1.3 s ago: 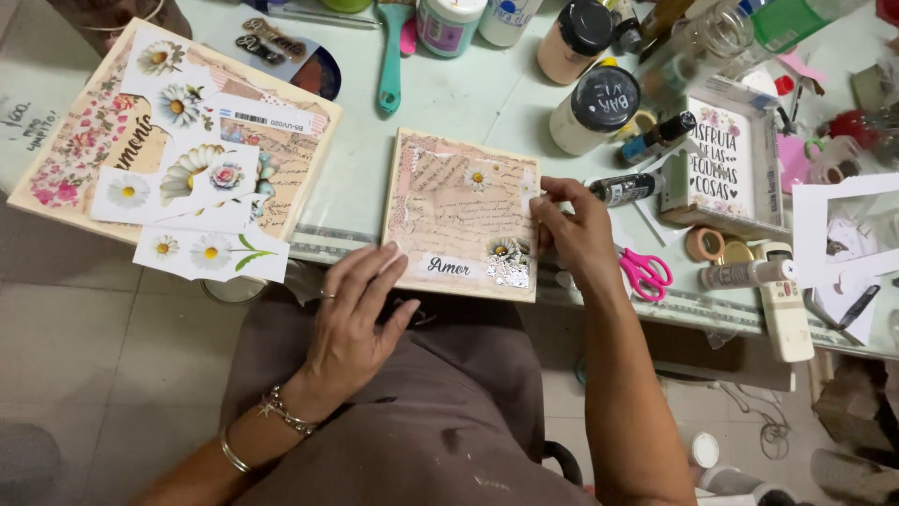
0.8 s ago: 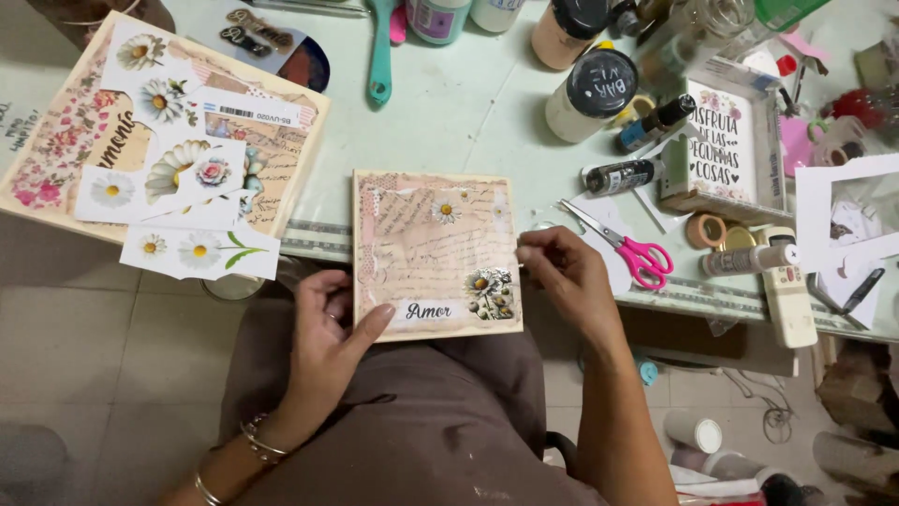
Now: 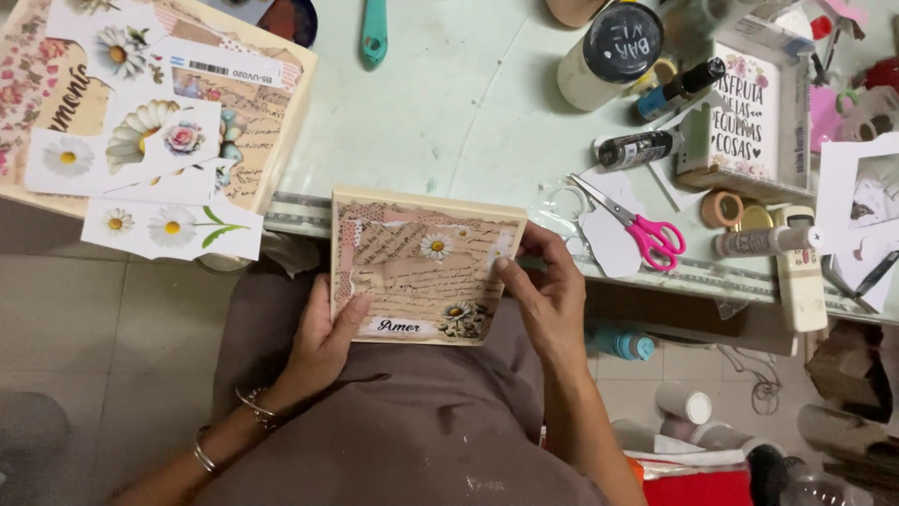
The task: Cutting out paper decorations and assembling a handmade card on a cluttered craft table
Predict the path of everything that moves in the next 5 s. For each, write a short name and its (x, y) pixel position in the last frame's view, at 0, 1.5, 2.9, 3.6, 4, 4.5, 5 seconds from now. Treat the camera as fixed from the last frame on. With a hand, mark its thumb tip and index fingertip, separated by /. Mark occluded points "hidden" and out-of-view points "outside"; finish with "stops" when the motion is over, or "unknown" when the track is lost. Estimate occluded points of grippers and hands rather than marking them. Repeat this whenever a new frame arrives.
right hand: (500, 261)/(515, 224) (493, 257)/(511, 229) (502, 248)/(508, 228) (508, 261)/(531, 241) (500, 246)/(510, 234) (501, 242)/(505, 227) (498, 237)/(502, 228)

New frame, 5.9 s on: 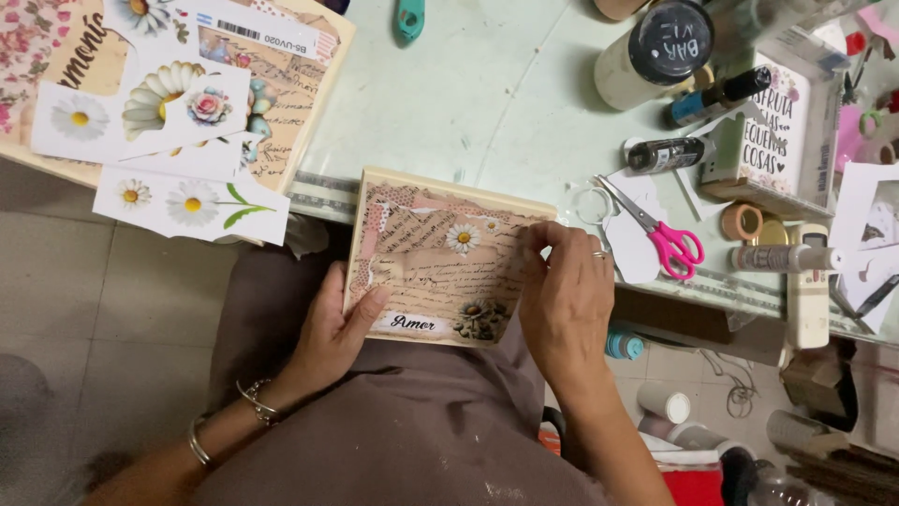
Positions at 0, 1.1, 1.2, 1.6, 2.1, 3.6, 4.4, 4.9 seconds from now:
right hand: (537, 245)/(535, 232) (532, 249)/(537, 241) (537, 250)/(539, 241) (538, 252)/(539, 248) (546, 256)/(568, 235) (537, 264)/(532, 271) (532, 292)/(535, 299) (524, 294)/(523, 306)

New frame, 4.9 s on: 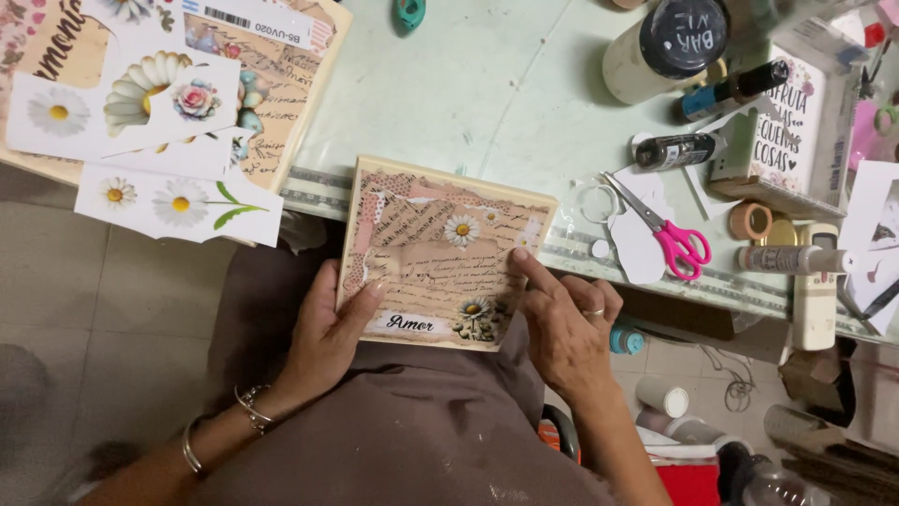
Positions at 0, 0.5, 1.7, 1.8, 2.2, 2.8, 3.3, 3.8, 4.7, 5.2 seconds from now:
square decorated "Amor" card panel: (442, 254) (443, 257) (471, 241) (472, 245) (475, 245) (474, 229) (471, 223) (474, 221) (472, 217) (468, 217)
left hand: (384, 287)/(379, 274) (330, 324)/(346, 269) (370, 299)/(396, 281) (375, 314)/(398, 288) (375, 321)/(400, 291) (381, 299)/(405, 266) (376, 304)/(401, 263) (377, 299)/(400, 263) (380, 297)/(403, 255) (376, 291)/(402, 255)
right hand: (526, 297)/(524, 309) (685, 290)/(693, 293) (760, 306)/(724, 329) (743, 312)/(713, 321) (605, 316)/(558, 288) (561, 312)/(539, 306) (555, 314)/(533, 308) stops

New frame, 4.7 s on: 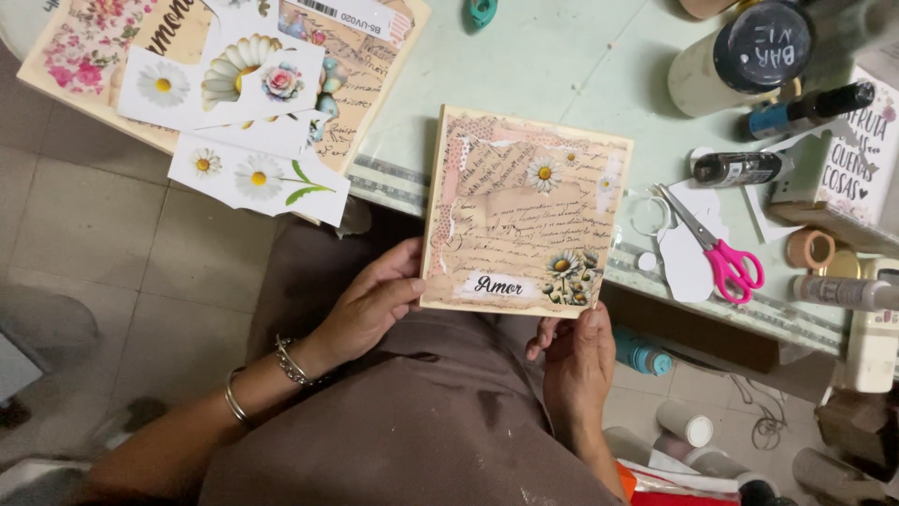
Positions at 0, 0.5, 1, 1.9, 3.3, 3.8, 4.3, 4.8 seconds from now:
square decorated "Amor" card panel: (524, 214) (520, 213) (532, 203) (532, 176) stops
left hand: (426, 283)/(449, 245) (424, 277)/(449, 245) (430, 268)/(451, 252) (436, 286)/(455, 266) (418, 258)/(424, 237) (420, 249)/(426, 231) (414, 260)/(413, 255) (382, 238)/(398, 247)
right hand: (594, 314)/(568, 307) (599, 315)/(570, 310) (586, 320)/(571, 308) (568, 332)/(543, 365) (543, 325)/(523, 347) (537, 317)/(511, 351) (541, 334)/(506, 370) (572, 338)/(542, 370)

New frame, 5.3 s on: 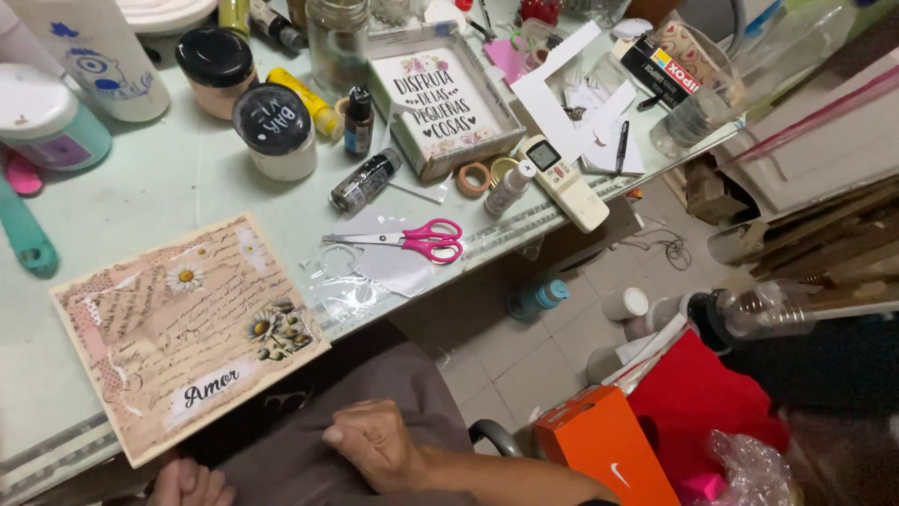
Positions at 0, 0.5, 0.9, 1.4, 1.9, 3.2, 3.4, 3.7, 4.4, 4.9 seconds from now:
cut paper scrap, peach with white back: (565, 96) (565, 96) (565, 96) (561, 93) (622, 31) (74, 434) (91, 439) (105, 413) (334, 246) (167, 411)
left hand: (174, 451)/(185, 487) (211, 463)/(242, 501) (228, 470)/(257, 441) (237, 481)/(265, 459) outside/(272, 463) outside outside/(208, 495) outside/(215, 498) outside outside
right hand: (328, 427)/(365, 448) (332, 421)/(334, 450) (417, 394)/(420, 404) (526, 128)/(557, 104) (631, 55)/(629, 31) (204, 379)/(205, 339) (197, 383)/(191, 341) (230, 370)/(232, 323) (349, 176)/(343, 149) (154, 334)/(172, 343)

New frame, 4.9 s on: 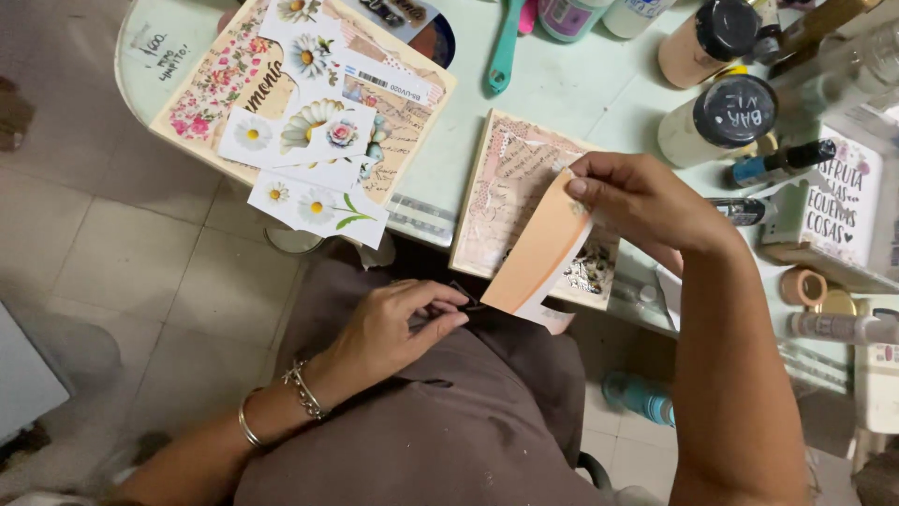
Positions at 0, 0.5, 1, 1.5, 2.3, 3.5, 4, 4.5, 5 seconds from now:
cut paper scrap, peach with white back: (542, 250) (521, 231) (504, 233) (502, 252) (500, 304) (484, 310) (490, 312) (496, 310) (510, 288)
left hand: (463, 317)/(467, 301) (468, 298)/(465, 287) (465, 297)/(464, 301) (440, 300)/(442, 317) (441, 384)/(408, 394) (448, 339)/(411, 355) (454, 338)/(420, 357) (461, 338)/(422, 357) (468, 320)/(455, 334)
right hand: (570, 193)/(566, 207) (534, 170)/(539, 174) (525, 172)/(529, 182) (572, 222)/(558, 197) (558, 297)/(561, 268) (571, 303)/(559, 305) (582, 304)/(573, 310) (594, 299)/(582, 307) (614, 309)/(628, 306)

